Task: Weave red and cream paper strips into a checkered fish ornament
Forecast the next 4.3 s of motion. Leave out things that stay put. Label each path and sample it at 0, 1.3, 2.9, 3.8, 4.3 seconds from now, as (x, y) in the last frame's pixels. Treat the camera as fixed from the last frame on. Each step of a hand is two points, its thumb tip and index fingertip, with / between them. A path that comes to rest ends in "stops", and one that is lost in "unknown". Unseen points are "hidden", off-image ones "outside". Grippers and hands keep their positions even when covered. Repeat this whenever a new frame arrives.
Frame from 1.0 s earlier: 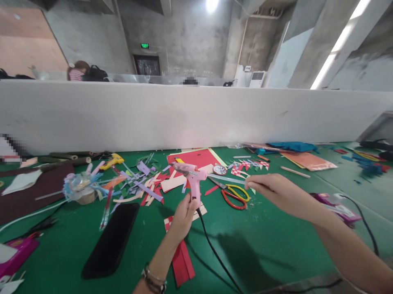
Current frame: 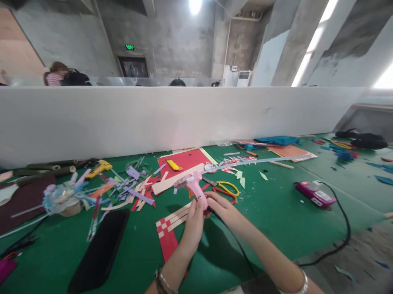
pink hot glue gun: (195, 185) (250, 191) (262, 181) stops
scissors with red and yellow handles: (220, 188) (220, 188) (217, 186) (197, 184) (192, 198)
woven red and cream paper piece: (166, 229) (166, 227) hidden (152, 193) (155, 195)
left hand: (203, 196)/(207, 200) (164, 230)/(163, 219) unknown
right hand: (204, 198)/(199, 199) (247, 192)/(259, 198) (230, 186)/(227, 181) (197, 190)/(199, 191) (189, 207)/(194, 208)

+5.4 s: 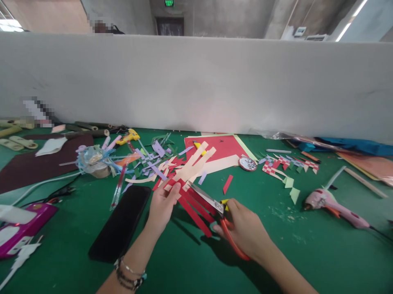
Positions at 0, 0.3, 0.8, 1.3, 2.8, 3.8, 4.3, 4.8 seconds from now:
scissors with red and yellow handles: (222, 211) (223, 211) (224, 213) (223, 214) (238, 207) (224, 215) stops
woven red and cream paper piece: (181, 185) (181, 185) (185, 188) (186, 189) (175, 179) (184, 191) stops
left hand: (182, 182)/(179, 180) (183, 183)/(180, 180) (188, 186)/(186, 188) (190, 187)/(187, 188) (176, 181)/(174, 180) (186, 187)/(187, 185) stops
right hand: (212, 223)/(223, 217) (214, 221)/(225, 217) (215, 222)/(225, 220) (214, 222)/(227, 225) (228, 214)/(242, 218) (215, 224)/(230, 226) (217, 221)/(234, 226) (216, 224)/(234, 228)

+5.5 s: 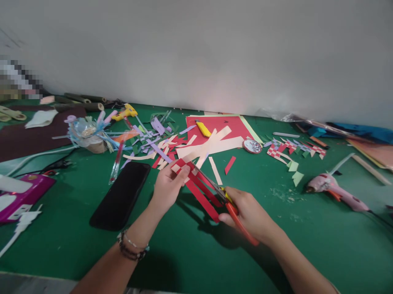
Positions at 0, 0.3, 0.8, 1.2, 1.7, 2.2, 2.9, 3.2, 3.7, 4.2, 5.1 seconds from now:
scissors with red and yellow handles: (226, 198) (227, 197) (227, 197) (234, 190) (261, 181) (224, 190) (225, 193) stops
woven red and cream paper piece: (188, 170) (188, 171) (188, 170) (183, 168) (180, 161) (182, 159) (183, 162) (184, 163) (185, 165) (185, 165) (179, 164)
left hand: (193, 165)/(192, 167) (193, 165)/(192, 165) (192, 166)/(191, 163) (184, 161)/(183, 161) (187, 162)/(182, 157) (186, 159)/(180, 159) (190, 162)/(187, 160) (191, 164)/(189, 160) (190, 165)/(188, 162) (191, 165)/(189, 162) (187, 161)/(186, 158)
right hand: (212, 214)/(226, 209) (215, 203)/(232, 207) (215, 201)/(233, 207) (223, 196)/(239, 201) (243, 191)/(247, 192) (215, 202)/(226, 197) (216, 202)/(227, 200) (216, 201)/(229, 200) (216, 201)/(233, 203) stops

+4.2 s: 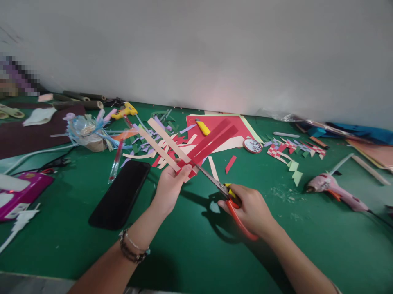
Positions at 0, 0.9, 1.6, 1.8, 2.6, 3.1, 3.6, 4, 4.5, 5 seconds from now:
scissors with red and yellow handles: (227, 194) (227, 194) (246, 178) (248, 178) (249, 179) (282, 172) (321, 175) (305, 174) (269, 181) (253, 183)
woven red and cream paper piece: (186, 163) (180, 162) (132, 142) (148, 140) (217, 191) (243, 167) (275, 156) (261, 163) (237, 172) (220, 183)
cream paper strip offcut: (213, 168) (213, 168) (213, 168) (213, 168) (213, 168) (213, 168) (213, 168) (216, 172) (189, 170) (194, 173)
left hand: (192, 164)/(190, 161) (189, 160)/(187, 157) (140, 139)/(138, 137) (155, 144)/(152, 146) (218, 197)/(217, 191) (191, 241)/(199, 208) (201, 205)/(198, 180) (216, 200)/(220, 180) (193, 190)/(195, 174) (226, 202)/(218, 204)
right hand: (216, 200)/(236, 203) (216, 202)/(234, 204) (235, 182)/(244, 190) (237, 180)/(245, 189) (226, 192)/(235, 191) (252, 172)/(261, 175) (285, 163)/(294, 170) (267, 169)/(278, 175) (244, 177)/(253, 180) (228, 187)/(237, 190)

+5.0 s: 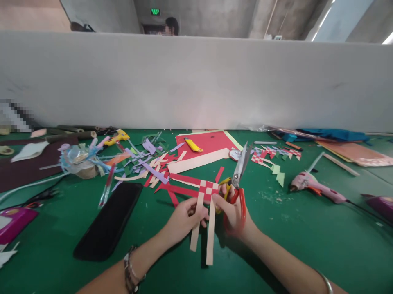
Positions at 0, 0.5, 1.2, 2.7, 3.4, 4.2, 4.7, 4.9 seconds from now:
scissors with red and yellow handles: (235, 186) (221, 201) (217, 212) (217, 212) (217, 212) (217, 209) (226, 192) (229, 193)
woven red and cream paper piece: (208, 190) (172, 175) (163, 170) (162, 170) (164, 171) (159, 169) (195, 187) (200, 190)
pointed cream paper offcut: hidden hidden hidden hidden hidden (186, 213) (165, 191) (158, 183)
left hand: (213, 206)/(209, 212) (171, 178)/(176, 195) (167, 179)/(169, 199) (166, 179)/(172, 194) (168, 179)/(174, 194) (164, 176)/(171, 189) (177, 192)/(185, 185) (180, 196)/(191, 185)
right hand: (214, 193)/(225, 196) (210, 207)/(224, 213) (209, 224)/(226, 224) (210, 232)/(224, 226) (209, 226)/(227, 227) (209, 224)/(226, 223) (211, 210)/(217, 211) (206, 210)/(218, 211)

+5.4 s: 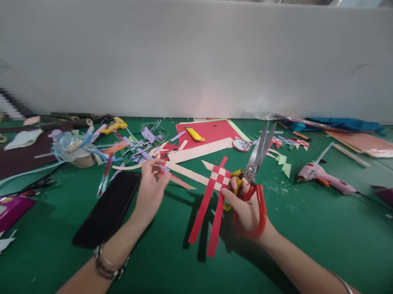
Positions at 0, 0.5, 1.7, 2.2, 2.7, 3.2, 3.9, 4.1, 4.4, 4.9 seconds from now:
scissors with red and yellow handles: (249, 180) (237, 182) (222, 202) (222, 202) (224, 202) (224, 201) (226, 194) (224, 200) (223, 201) (222, 205)
woven red and cream paper piece: (219, 179) (210, 187) (166, 156) (166, 156) (167, 156) (166, 156) (161, 153) (164, 154) (161, 153) (165, 155)
left hand: (169, 172)/(169, 165) (206, 197)/(200, 207) (166, 166)/(167, 178) (166, 167)/(166, 176) (166, 167)/(166, 177) (166, 166)/(166, 176) (160, 163)/(157, 165) (163, 165)/(158, 167) (160, 163)/(158, 171) (165, 166)/(163, 174)
right hand: (221, 187)/(233, 193) (214, 196)/(226, 198) (211, 215)/(232, 213) (210, 214)/(232, 214) (211, 214)/(235, 214) (211, 213)/(236, 213) (216, 212)/(233, 208) (212, 219)/(230, 212) (212, 224)/(230, 215) (211, 227)/(231, 216)

